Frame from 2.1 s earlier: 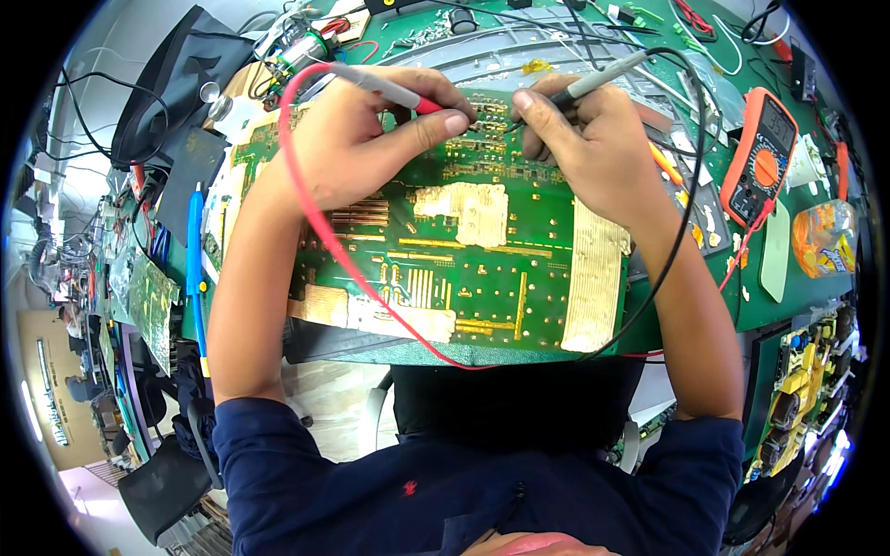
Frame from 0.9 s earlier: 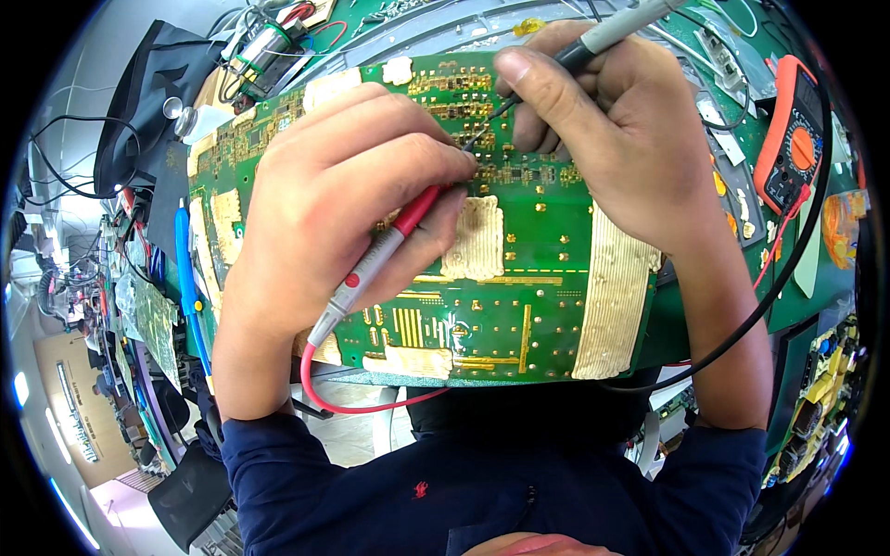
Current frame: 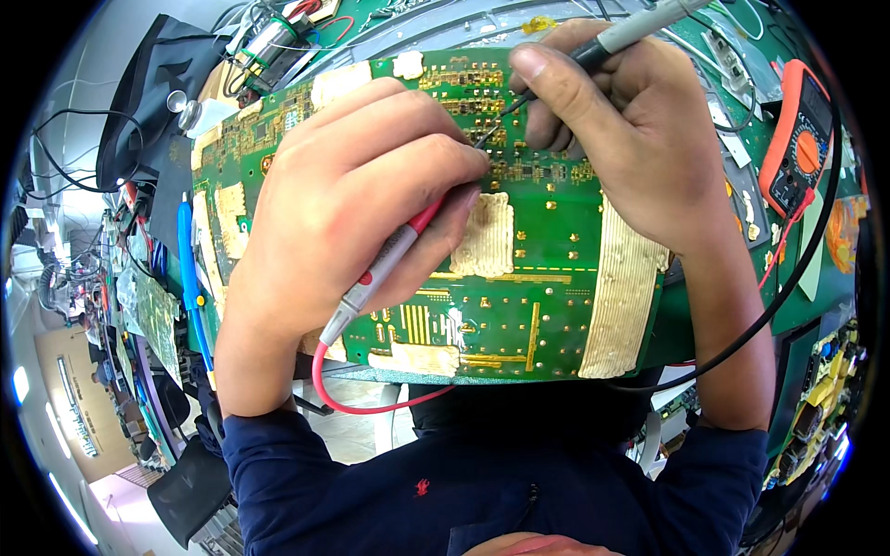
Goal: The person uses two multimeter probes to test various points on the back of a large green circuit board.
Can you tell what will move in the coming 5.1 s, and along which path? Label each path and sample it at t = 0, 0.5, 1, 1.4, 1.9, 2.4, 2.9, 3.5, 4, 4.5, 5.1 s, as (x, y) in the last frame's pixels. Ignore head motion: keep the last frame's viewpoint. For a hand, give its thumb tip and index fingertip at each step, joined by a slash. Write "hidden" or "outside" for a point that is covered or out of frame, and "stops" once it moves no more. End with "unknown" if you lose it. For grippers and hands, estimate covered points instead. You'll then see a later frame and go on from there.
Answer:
red and grey multimeter probe: (396, 247) (397, 253) (401, 259) (399, 251) (375, 165) (375, 153) (393, 168) (413, 266) (420, 291) (402, 280) (405, 280)
black and grey multimeter probe: (599, 46) (601, 46) (603, 46) (600, 48) (556, 38) (550, 40) (592, 42) (627, 83) (741, 61) (686, 89) (692, 102)
left hand: (447, 187)/(472, 164) (446, 187)/(470, 162) (448, 191)/(473, 167) (448, 191)/(468, 162) (448, 147)/(438, 134) (454, 142)/(442, 128) (469, 153)/(450, 133) (459, 197)/(460, 175) (459, 211)/(471, 185) (458, 209)/(465, 180) (472, 210)/(483, 181)

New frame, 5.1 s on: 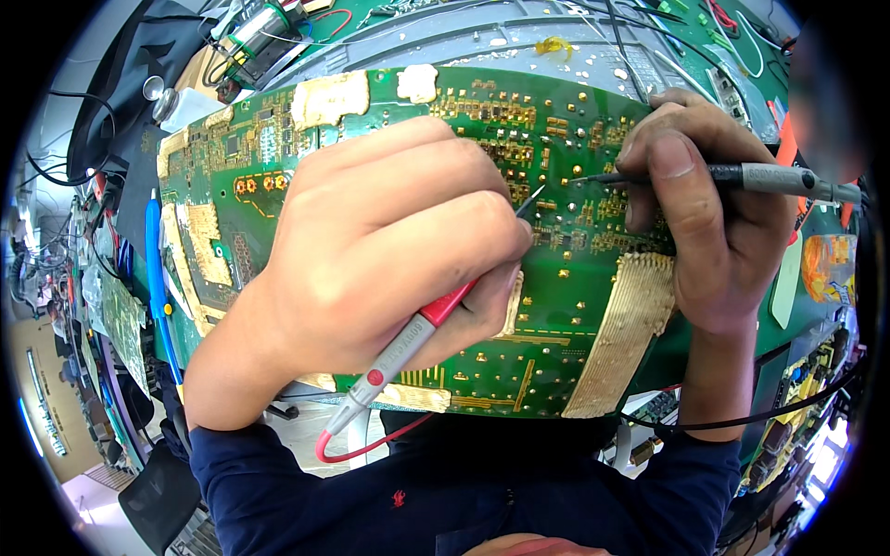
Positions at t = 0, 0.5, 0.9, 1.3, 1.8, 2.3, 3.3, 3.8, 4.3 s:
red and grey multimeter probe: (417, 328) (419, 326) (421, 327) (421, 322) (383, 190) (406, 100) (431, 122) (395, 259) (400, 300)
black and grey multimeter probe: (726, 177) (724, 177) (726, 179) (719, 172) (622, 89) (608, 71) (651, 93) (703, 150) (770, 138)
left hand: (490, 254)/(508, 227) (488, 249)/(511, 222) (495, 251)/(514, 222) (494, 249)/(506, 224) (495, 167)/(462, 170) (510, 128)/(464, 141) (551, 132)/(485, 141) (508, 206)/(477, 206) (513, 232)/(496, 211)
right hand: (659, 142)/(635, 149) (657, 144)/(633, 146) (662, 147)/(634, 147) (655, 138)/(628, 142) (577, 99)/(572, 117) (563, 93)/(556, 116) (589, 101)/(583, 128) (624, 135)/(612, 148) (749, 84)/(680, 63)

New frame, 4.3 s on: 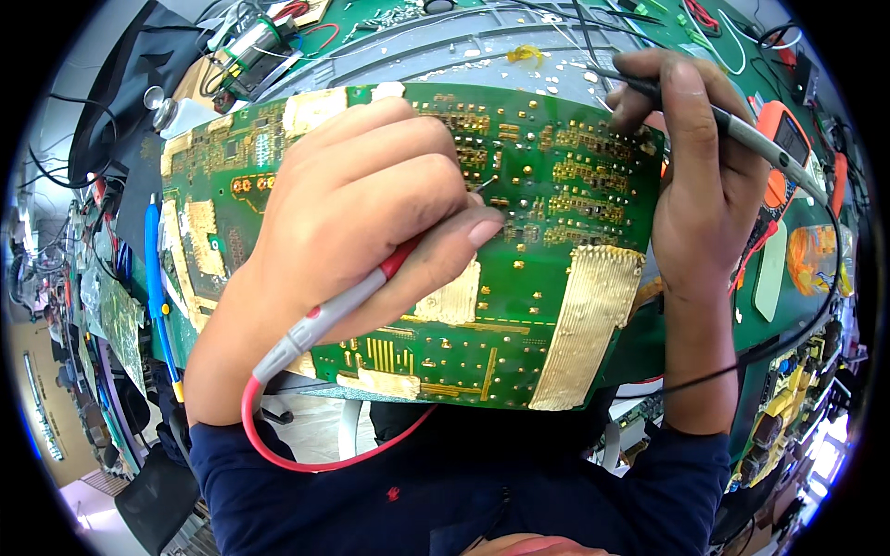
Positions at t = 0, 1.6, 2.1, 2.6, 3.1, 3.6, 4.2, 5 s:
red and grey multimeter probe: (369, 285) (469, 256) (483, 312) (468, 314) (476, 320) (475, 322) (475, 312) (461, 293)
black and grey multimeter probe: (720, 121) (649, 73) (734, 191) (708, 232) (702, 235) (703, 234) (700, 231) (680, 226)
left hand: (467, 225)/(453, 207) (518, 204)/(569, 160) (515, 230)/(548, 204) (502, 259)/(524, 223) (509, 269)/(533, 231) (505, 268)/(532, 232) (509, 259)/(532, 220) (497, 249)/(526, 216)
right hand: (693, 71)/(627, 60) (627, 42)/(581, 50) (691, 151)/(659, 127) (663, 202)/(644, 190) (657, 208)/(639, 196) (658, 207)/(641, 195) (652, 199)/(637, 189) (617, 196)/(628, 190)

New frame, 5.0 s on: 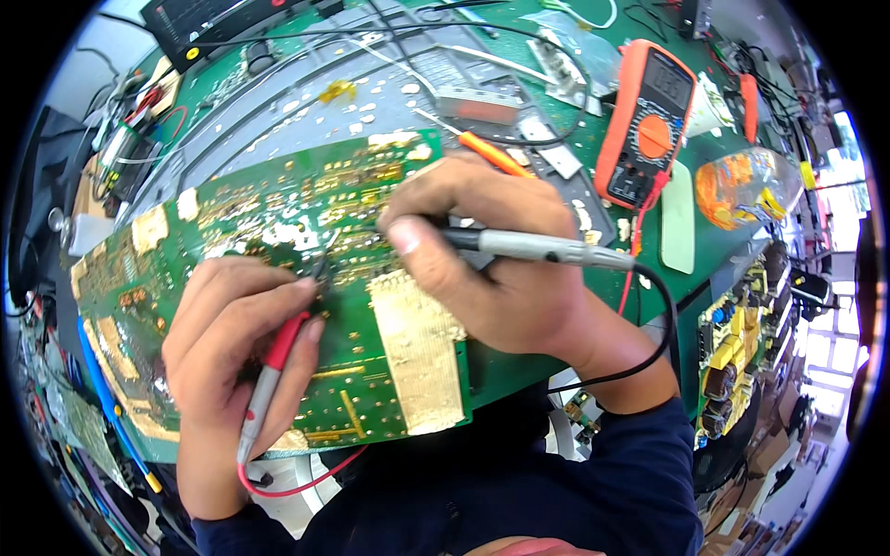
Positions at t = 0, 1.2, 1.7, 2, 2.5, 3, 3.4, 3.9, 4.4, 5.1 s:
red and grey multimeter probe: (271, 374) (251, 371) (324, 367) (326, 369) (330, 372) (330, 369) (320, 354) (287, 349) (310, 390) (326, 358)
black and grey multimeter probe: (487, 240) (547, 139) (566, 205) (562, 203) (561, 203) (560, 200) (550, 198) (511, 183) (537, 183) (549, 191)
left hand: (304, 320)/(304, 291) (276, 314)/(249, 273) (339, 311)/(353, 281) (338, 313)/(353, 283) (341, 316)/(355, 283) (343, 315)/(355, 281) (345, 304)/(355, 272) (331, 297)/(342, 268) (356, 317)/(367, 291) (361, 292)/(377, 262)
right hand: (399, 235)/(408, 225) (501, 103)/(478, 66) (501, 182)/(461, 192) (499, 185)/(464, 194) (505, 181)/(464, 192) (499, 177)/(460, 183) (484, 186)/(447, 189) (424, 194)/(418, 199) (442, 190)/(435, 196) (464, 183)/(441, 192)

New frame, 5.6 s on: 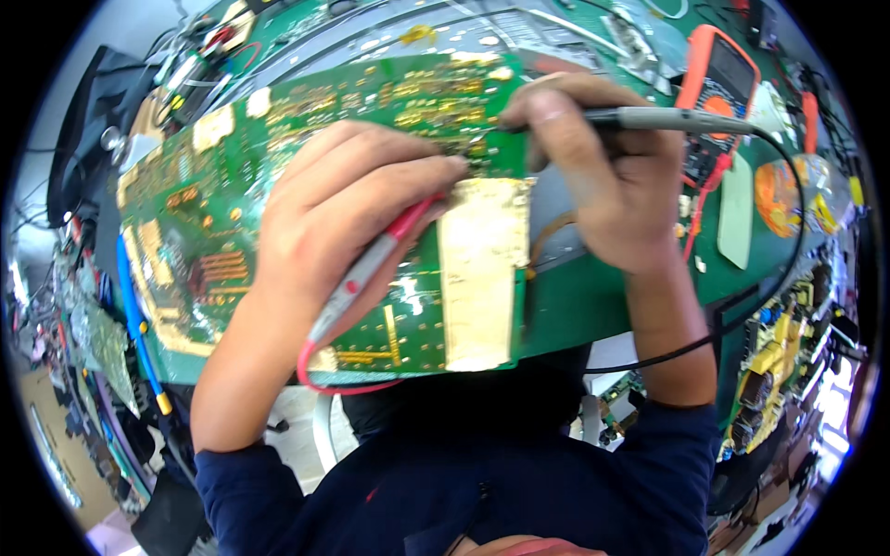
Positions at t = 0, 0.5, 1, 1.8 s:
red and grey multimeter probe: (375, 256) (367, 248) (367, 247) (335, 263)
black and grey multimeter probe: (612, 118) (595, 118) (590, 118) (614, 120)
left hand: (433, 203)/(460, 162) (423, 208)/(445, 161) (423, 208)/(449, 161) (388, 200)/(403, 157)
right hand: (530, 103)/(522, 109) (510, 113)/(510, 123) (508, 115)/(512, 124) (540, 102)/(514, 113)

